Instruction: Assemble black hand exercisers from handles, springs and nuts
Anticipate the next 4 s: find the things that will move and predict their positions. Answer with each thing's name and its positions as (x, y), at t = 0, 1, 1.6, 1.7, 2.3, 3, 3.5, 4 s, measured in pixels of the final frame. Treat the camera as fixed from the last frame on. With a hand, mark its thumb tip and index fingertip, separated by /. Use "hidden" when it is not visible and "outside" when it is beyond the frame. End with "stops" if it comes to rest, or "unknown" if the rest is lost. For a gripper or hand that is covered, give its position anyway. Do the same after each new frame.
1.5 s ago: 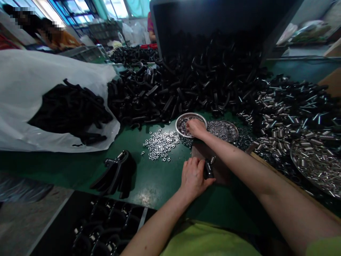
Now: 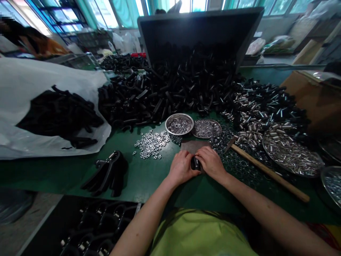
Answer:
wooden-handled hammer: (265, 169) (265, 169) (265, 169) (265, 169) (265, 169) (265, 169) (249, 161) (232, 168)
black exerciser handle with spring: (193, 165) (194, 163) (186, 164) (186, 165) (188, 158) (192, 163) stops
left hand: (199, 173)/(194, 159) (201, 172)/(198, 155) (180, 149)/(186, 153) (180, 149)/(187, 153) (193, 155)/(193, 152) (199, 171)/(192, 158) stops
right hand: (198, 155)/(197, 155) (204, 134)/(203, 134) (202, 133)/(200, 132) (198, 142)/(197, 141) (196, 154)/(191, 152) (237, 154)/(236, 148) (239, 153)/(233, 142) (221, 162)/(212, 149)

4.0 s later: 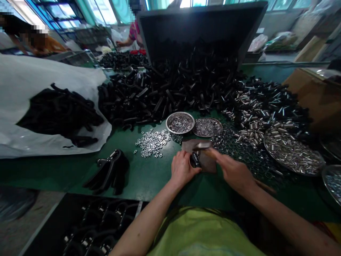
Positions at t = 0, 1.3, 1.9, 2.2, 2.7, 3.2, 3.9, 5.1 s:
wooden-handled hammer: (233, 166) (263, 169) stops
black exerciser handle with spring: (193, 161) (193, 151) (194, 155) (209, 158) (203, 174) (205, 188) (202, 192) (200, 171)
black hooked exerciser handle: hidden hidden hidden (156, 115) (181, 158) (188, 170) (187, 178) (189, 163)
left hand: (200, 169)/(192, 157) (202, 156)/(194, 146) (165, 113)/(163, 116) (159, 111)/(158, 114) (194, 163)/(188, 151) (208, 179)/(201, 168) (205, 187)/(190, 160) (182, 133)/(182, 132)
right hand: (223, 161)/(213, 148) (199, 147)/(199, 138) (200, 145)/(197, 142) (213, 147)/(212, 145) (207, 157)/(201, 157) (204, 171)/(200, 170) (198, 173)/(198, 177) (198, 134)/(197, 137)

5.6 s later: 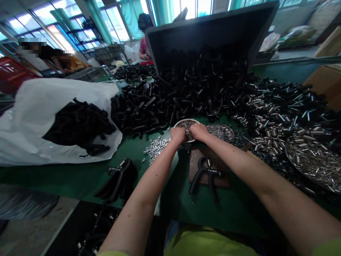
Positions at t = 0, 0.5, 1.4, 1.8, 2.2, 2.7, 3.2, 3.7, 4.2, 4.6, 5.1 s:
wooden-handled hammer: (287, 184) (287, 184) (287, 184) (287, 184) (287, 184) (294, 184) (263, 195) (254, 204) (300, 199) (285, 186) (285, 186)
black exerciser handle with spring: (211, 183) (211, 183) (212, 183) (211, 184) (212, 187) (212, 187) (212, 185) (210, 185) (194, 175) (203, 179) (203, 179)
black hooked exerciser handle: (198, 175) (198, 175) (197, 177) (199, 170) (201, 171) (201, 167) (201, 166) (200, 169) (208, 174) (214, 178) (214, 178)
left hand: (186, 136)/(185, 134) (183, 133)/(186, 131) (203, 166)/(201, 157) (202, 176)/(199, 165) (202, 179)/(205, 164) (199, 181)/(207, 167) (199, 179)/(202, 166) (197, 178)/(199, 168) (211, 183)/(208, 172) (210, 158)/(212, 154) (211, 136)/(212, 138)
right hand: (188, 133)/(190, 131) (205, 141)/(203, 142) (205, 163)/(202, 160) (206, 165)/(207, 167) (209, 172)/(207, 168) (266, 165)/(261, 154) (252, 178)/(243, 164) (241, 192)/(220, 173) (279, 179)/(268, 165) (216, 139)/(215, 136) (217, 136)/(216, 137)

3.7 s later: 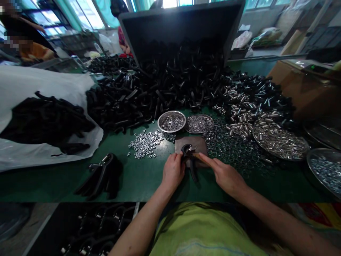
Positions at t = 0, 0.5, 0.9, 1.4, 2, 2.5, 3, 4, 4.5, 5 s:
wooden-handled hammer: (226, 174) (260, 166) (250, 158) (250, 158) (250, 158) (250, 158) (250, 158) (227, 151) (223, 161) (229, 174)
black exerciser handle with spring: (192, 166) (177, 158) (184, 159) (184, 159) (184, 159) (181, 161) (180, 159) (181, 156) stops
black hooked exerciser handle: (184, 154) (191, 157) (196, 160) (196, 160) (196, 160) (194, 161) (194, 161) (195, 161) (195, 160) (195, 164)
left hand: (181, 163)/(183, 153) (192, 164)/(191, 156) (191, 142)/(193, 139) (194, 125)/(195, 127) (191, 144)/(190, 144) (189, 154)/(189, 154) (190, 155)/(189, 154) (186, 163)/(190, 154) (186, 163)/(190, 155) (185, 163)/(184, 161)
right hand: (217, 168)/(200, 154) (247, 154)/(239, 145) (198, 128)/(198, 125) (200, 125)/(199, 126) (201, 123)/(200, 123) (193, 144)/(192, 144) (190, 146)/(191, 145) (220, 147)/(213, 132) (210, 155)/(201, 144) (216, 167)/(200, 156)

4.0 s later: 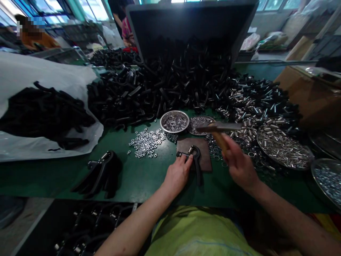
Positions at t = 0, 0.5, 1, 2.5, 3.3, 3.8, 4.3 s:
wooden-handled hammer: (232, 156) (225, 165) (230, 180) (257, 163) (262, 169) stops
black exerciser handle: hidden hidden hidden hidden (182, 101) (147, 146) (154, 157)
left hand: (187, 166)/(192, 156) (188, 166)/(192, 157) (186, 166)/(186, 163) (120, 143)/(118, 140) (182, 99)/(185, 101) (157, 147)/(155, 145) (153, 159)/(155, 157)
right hand: (225, 153)/(219, 137) (213, 159)/(204, 147) (219, 173)/(203, 160) (244, 158)/(239, 150) (234, 133)/(231, 134) (238, 125)/(236, 122) (240, 128)/(245, 133)

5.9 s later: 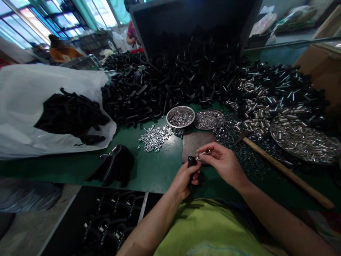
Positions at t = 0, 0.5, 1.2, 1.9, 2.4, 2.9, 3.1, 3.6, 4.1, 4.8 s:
black exerciser handle: (191, 169) (200, 170) (201, 169) (198, 161) (189, 163) (195, 167) (193, 165) (191, 163) (190, 160) (196, 156)
silver coil spring: (201, 154) (207, 157) (204, 154) (199, 149) (185, 145) (191, 147) (188, 146) (186, 145) (186, 143) (199, 145)
adjusting screw with black knob: hidden hidden hidden hidden (224, 114) (201, 154) (199, 154) (196, 155) (194, 153) (199, 158)
left hand: (202, 164)/(198, 166) (214, 174)/(207, 173) (201, 152)/(209, 164) (197, 149)/(204, 159) (187, 146)/(191, 153) (192, 150)/(196, 155) (190, 150)/(193, 156) (190, 150)/(192, 154) (189, 148)/(190, 152) (201, 163)/(195, 150)
right hand: (200, 156)/(199, 152) (207, 156)/(205, 152) (206, 156)/(205, 157) (228, 107)/(229, 107) (226, 115)/(223, 113) (204, 156)/(198, 153) (199, 156)/(196, 153) (200, 150)/(194, 149) (196, 154)/(193, 151) (187, 116)/(186, 118)

